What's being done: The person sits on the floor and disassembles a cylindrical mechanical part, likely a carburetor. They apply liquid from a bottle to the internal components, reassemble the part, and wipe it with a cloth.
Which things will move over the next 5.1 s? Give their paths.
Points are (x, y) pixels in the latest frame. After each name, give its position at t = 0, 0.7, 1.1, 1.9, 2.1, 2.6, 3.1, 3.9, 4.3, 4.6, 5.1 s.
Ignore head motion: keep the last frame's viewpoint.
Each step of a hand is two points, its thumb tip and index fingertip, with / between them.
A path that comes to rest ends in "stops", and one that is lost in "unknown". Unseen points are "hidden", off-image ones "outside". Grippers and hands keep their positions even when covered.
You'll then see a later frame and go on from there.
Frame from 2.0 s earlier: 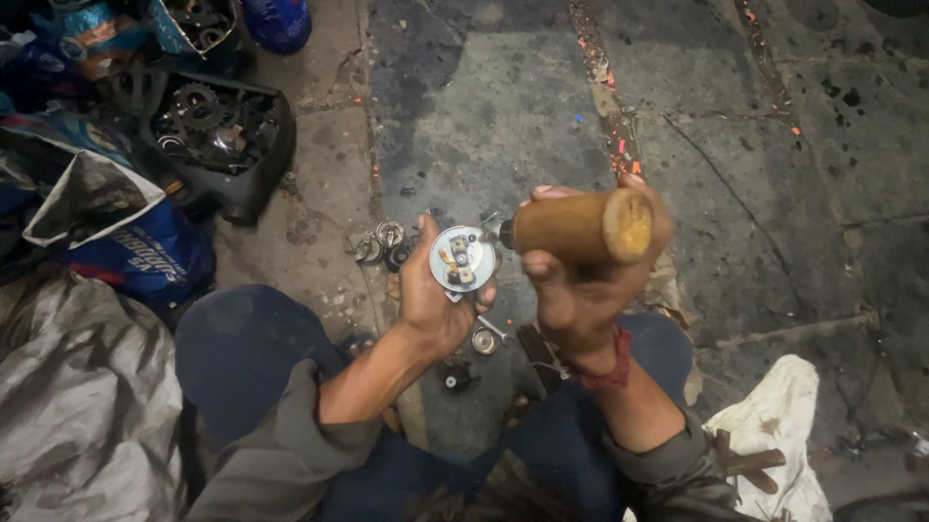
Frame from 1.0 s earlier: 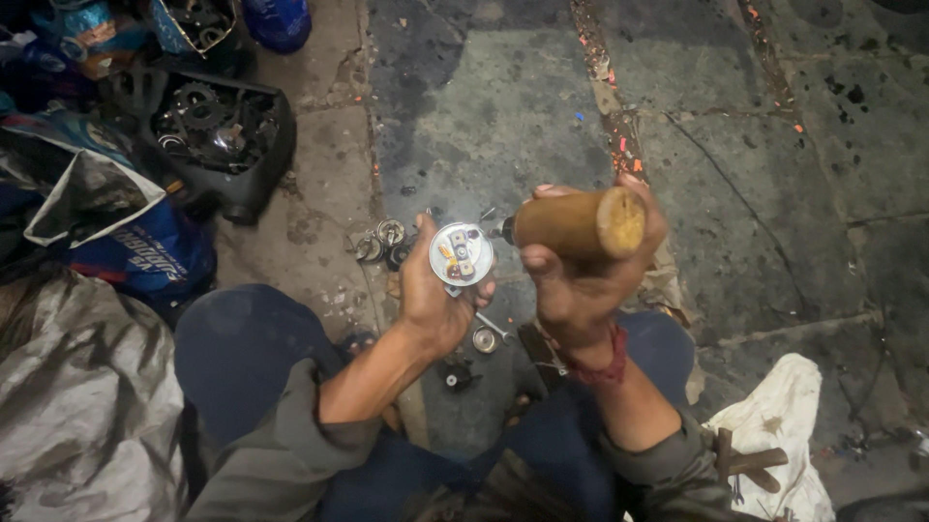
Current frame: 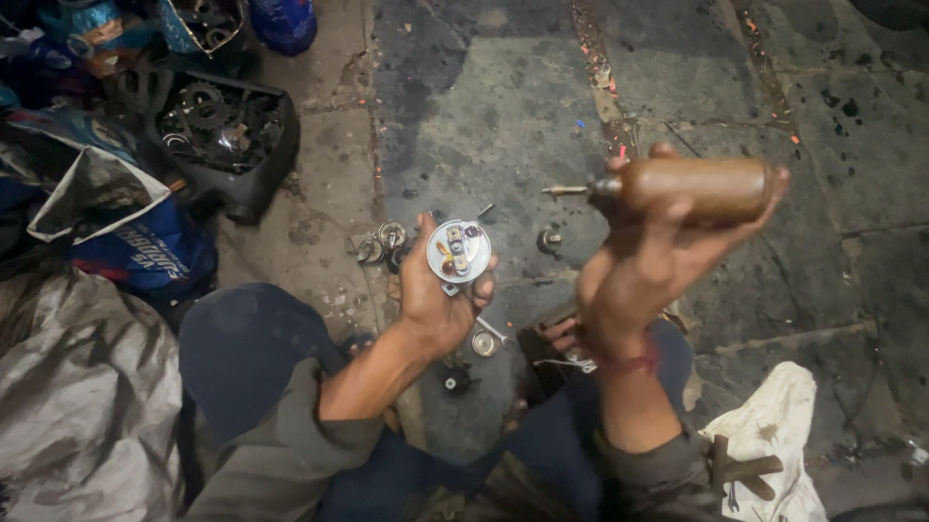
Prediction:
round metal bell base with mechanism: (457, 252) (454, 241) (458, 232) (351, 209) (408, 214) (455, 231) (461, 239) (461, 234) (475, 225) (467, 228) (465, 226)
brown oil bottle with nozzle: (682, 191) (557, 217) (410, 251) (118, 208) stops
left hand: (418, 216)/(476, 236) (408, 215)/(463, 229) (406, 205)/(459, 213) (283, 192)/(355, 182) (360, 186)/(417, 187) (443, 194)/(481, 219) (454, 200)/(479, 240) (437, 193)/(480, 231) (464, 219)/(488, 224) (464, 224)/(482, 236) (459, 223)/(478, 236)
right hand: (679, 209)/(759, 183) (588, 208)/(579, 209) (443, 234)/(423, 257) (417, 196)/(365, 149) (452, 155)/(427, 154) (495, 203)/(483, 209) (501, 213)/(489, 214) (503, 215)/(487, 220) (521, 230)/(512, 228) (514, 243)/(511, 236) (513, 232)/(503, 229)

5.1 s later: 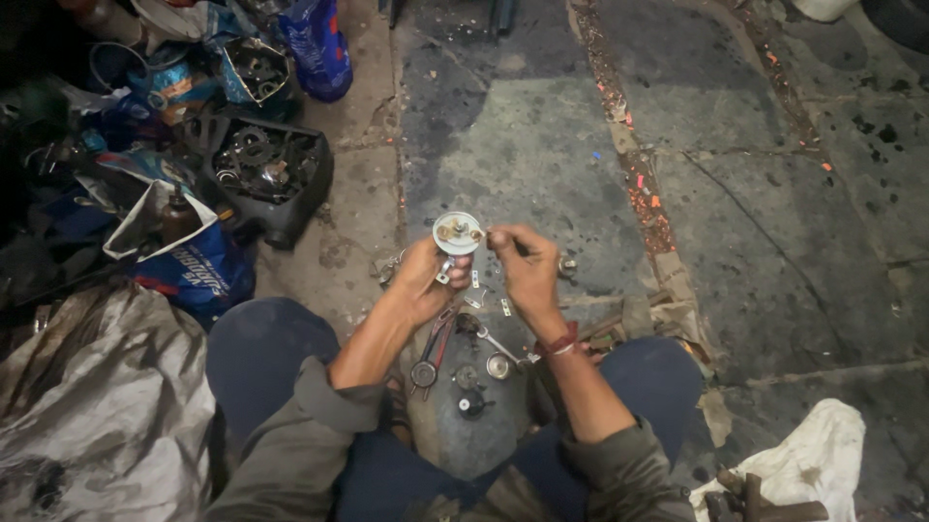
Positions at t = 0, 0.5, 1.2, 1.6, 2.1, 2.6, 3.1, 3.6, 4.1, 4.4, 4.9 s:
round metal bell base with mechanism: (457, 233) (460, 232) (457, 235) (443, 221) (386, 222) (393, 235) (394, 201) (446, 240) (459, 238) (450, 239) (372, 195)
dark metal bell dome: (424, 374) (424, 374) (424, 374) (424, 374) (424, 374) (424, 374) (425, 313) (495, 228) (475, 228) (502, 222) (501, 226)
left hand: (453, 231)/(468, 242) (456, 229)/(473, 234) (454, 235)/(473, 238) (436, 219)/(455, 219) (365, 204)/(386, 212) (377, 204)/(385, 217) (370, 194)/(394, 197) (424, 214)/(452, 234) (437, 219)/(457, 243) (425, 217)/(451, 237) (340, 181)/(369, 191)
right hand: (497, 235)/(490, 234) (501, 230)/(495, 236) (499, 230)/(492, 227) (523, 219)/(505, 226) (472, 320)/(472, 309) (463, 371)/(458, 353) (417, 331)/(415, 295) (499, 267)/(514, 199) (488, 261)/(485, 196) (515, 246)/(517, 185) (512, 263)/(518, 193)

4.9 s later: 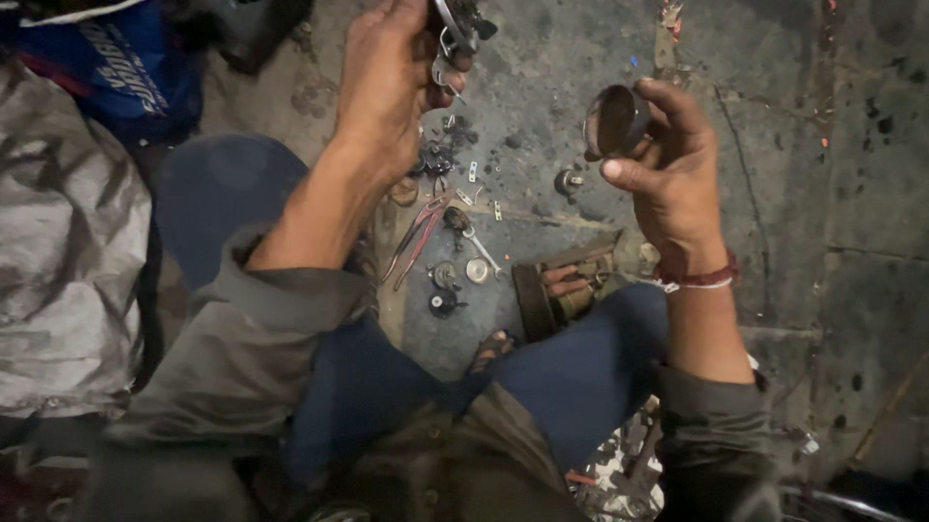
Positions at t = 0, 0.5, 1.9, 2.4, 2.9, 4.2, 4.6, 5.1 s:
round metal bell base with mechanism: (456, 23) (471, 25) (560, 139) (558, 140) (553, 152) (500, 92) (493, 92) (511, 94)
dark metal bell dome: (615, 123) (607, 135) (589, 136) (585, 139) (582, 152) (428, 231) (425, 249) (425, 249)
left hand: outside/(452, 15) outside/(470, 26) (547, 105)/(529, 148) (547, 108)/(525, 137) (546, 121)/(520, 148) (484, 53)/(512, 81) (476, 56)/(498, 79) (493, 58)/(521, 88)
right hand: (601, 173)/(642, 85) (597, 178)/(628, 94) (578, 183)/(596, 105) (576, 177)/(588, 105) (609, 144)/(584, 174) (427, 243)/(418, 217) (460, 245)/(455, 227) (470, 262)/(474, 250)

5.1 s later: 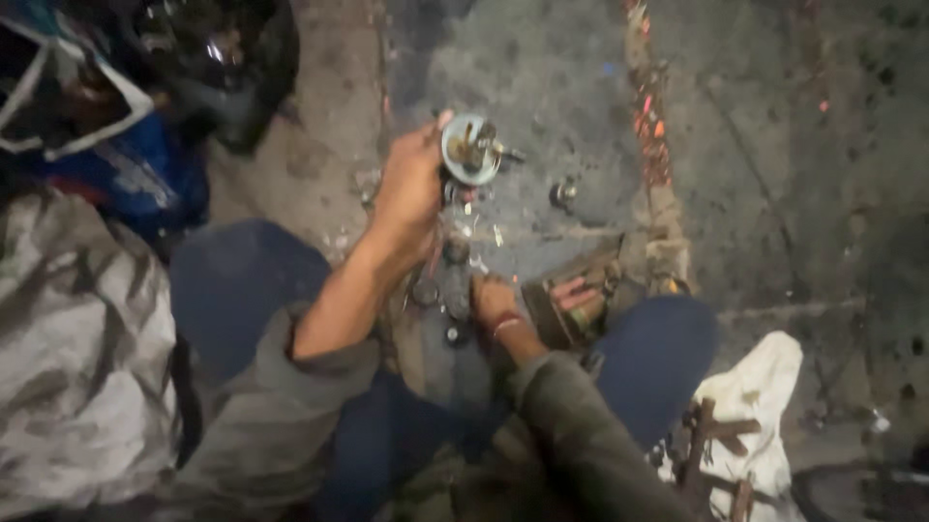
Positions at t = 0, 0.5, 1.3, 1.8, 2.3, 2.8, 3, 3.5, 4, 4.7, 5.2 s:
round metal bell base with mechanism: (472, 149) (482, 174) (524, 198) (525, 200) (523, 203) (524, 201) (522, 200) (517, 202) (506, 205) (504, 207) (496, 206)
shiny bell dome with red sticker: hidden (533, 208) (549, 197) (551, 197) (545, 201) (547, 198) (546, 197) (539, 200) (527, 203) (529, 206) (516, 209)
left hand: (448, 121)/(481, 142) (467, 137)/(487, 167) (515, 169)/(496, 187) (515, 171)/(496, 197) (513, 173)/(495, 198) (513, 173)/(495, 205) (509, 172)/(496, 206) (505, 170)/(490, 202) (499, 175)/(493, 205) (498, 175)/(525, 197) (497, 176)/(523, 196)
right hand: (477, 294)/(479, 281) (549, 194)/(545, 191) (560, 232)/(557, 163) (560, 231)/(558, 163) (546, 245)/(555, 173) (569, 224)/(557, 165) (567, 222)/(555, 168) (534, 239)/(545, 176) (529, 219)/(540, 176) (537, 234)/(547, 160) (552, 233)/(523, 196)

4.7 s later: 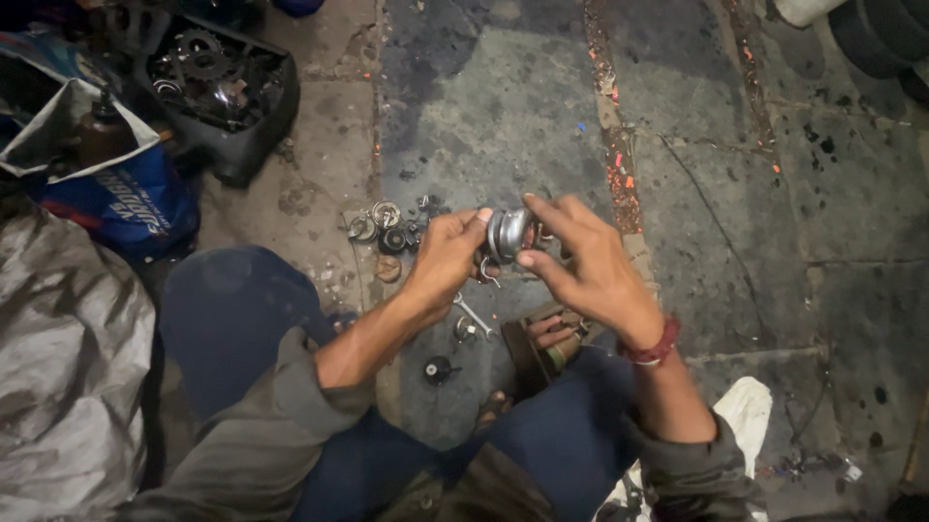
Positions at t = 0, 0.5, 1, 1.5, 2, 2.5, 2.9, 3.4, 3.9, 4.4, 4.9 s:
round metal bell base with mechanism: (492, 238) (485, 237) (484, 241) (485, 244) (470, 243) (495, 253) (500, 255) (497, 251) (506, 252) (523, 258) (514, 256)
shiny bell dome with red sticker: (514, 236) (502, 238) (504, 242) (510, 244) (510, 248) (520, 255) (523, 258) (517, 253) (527, 253) (537, 257) (534, 258)
left hand: (486, 210)/(510, 229) (486, 210)/(508, 229) (488, 210)/(509, 233) (484, 217)/(504, 231) (476, 226)/(494, 240) (495, 221)/(513, 241) (503, 225)/(507, 248) (498, 222)/(503, 247) (503, 228)/(502, 236) (509, 250)/(513, 238) (509, 233)/(506, 235)
right hand: (521, 259)/(528, 196) (534, 257)/(508, 224) (519, 269)/(515, 209) (518, 283)/(515, 205) (519, 278)/(531, 192) (528, 287)/(523, 220) (516, 291)/(534, 206) (519, 294)/(539, 208) (507, 278)/(538, 224) (562, 233)/(546, 225) (514, 296)/(566, 220)

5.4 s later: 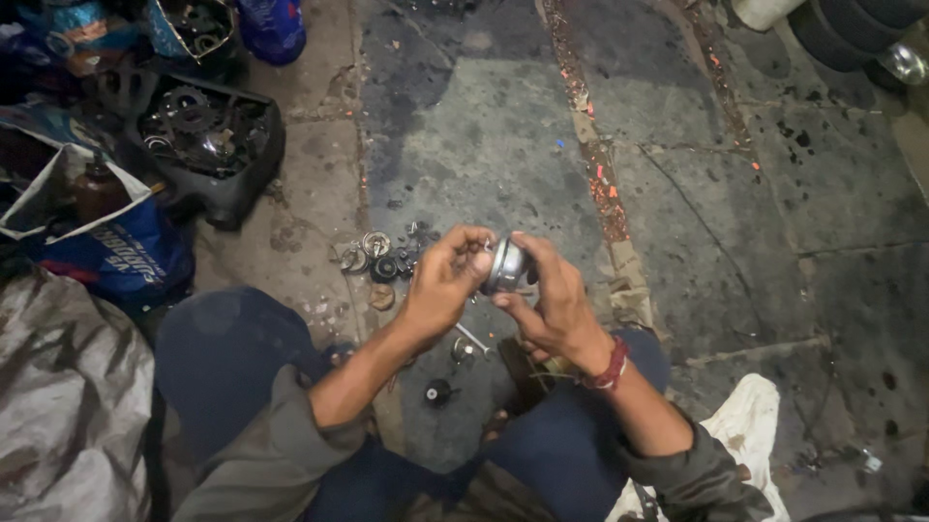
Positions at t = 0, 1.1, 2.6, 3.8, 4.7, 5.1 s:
round metal bell base with mechanism: (495, 265) (477, 247) (453, 261) (472, 253) (464, 267) (457, 255)
shiny bell dome with red sticker: (512, 267) (492, 247) (465, 239) (491, 254) (481, 268) (474, 255)
left hand: (489, 256)/(492, 244) (474, 247)/(466, 227) (463, 234)/(473, 235) (465, 234)/(468, 239) (462, 243)/(464, 246) (455, 232)/(457, 250)
right hand: (495, 293)/(519, 235) (501, 236)/(483, 226) (511, 246)/(505, 235) (481, 267)/(499, 233) (469, 296)/(487, 239) (481, 291)/(526, 214)

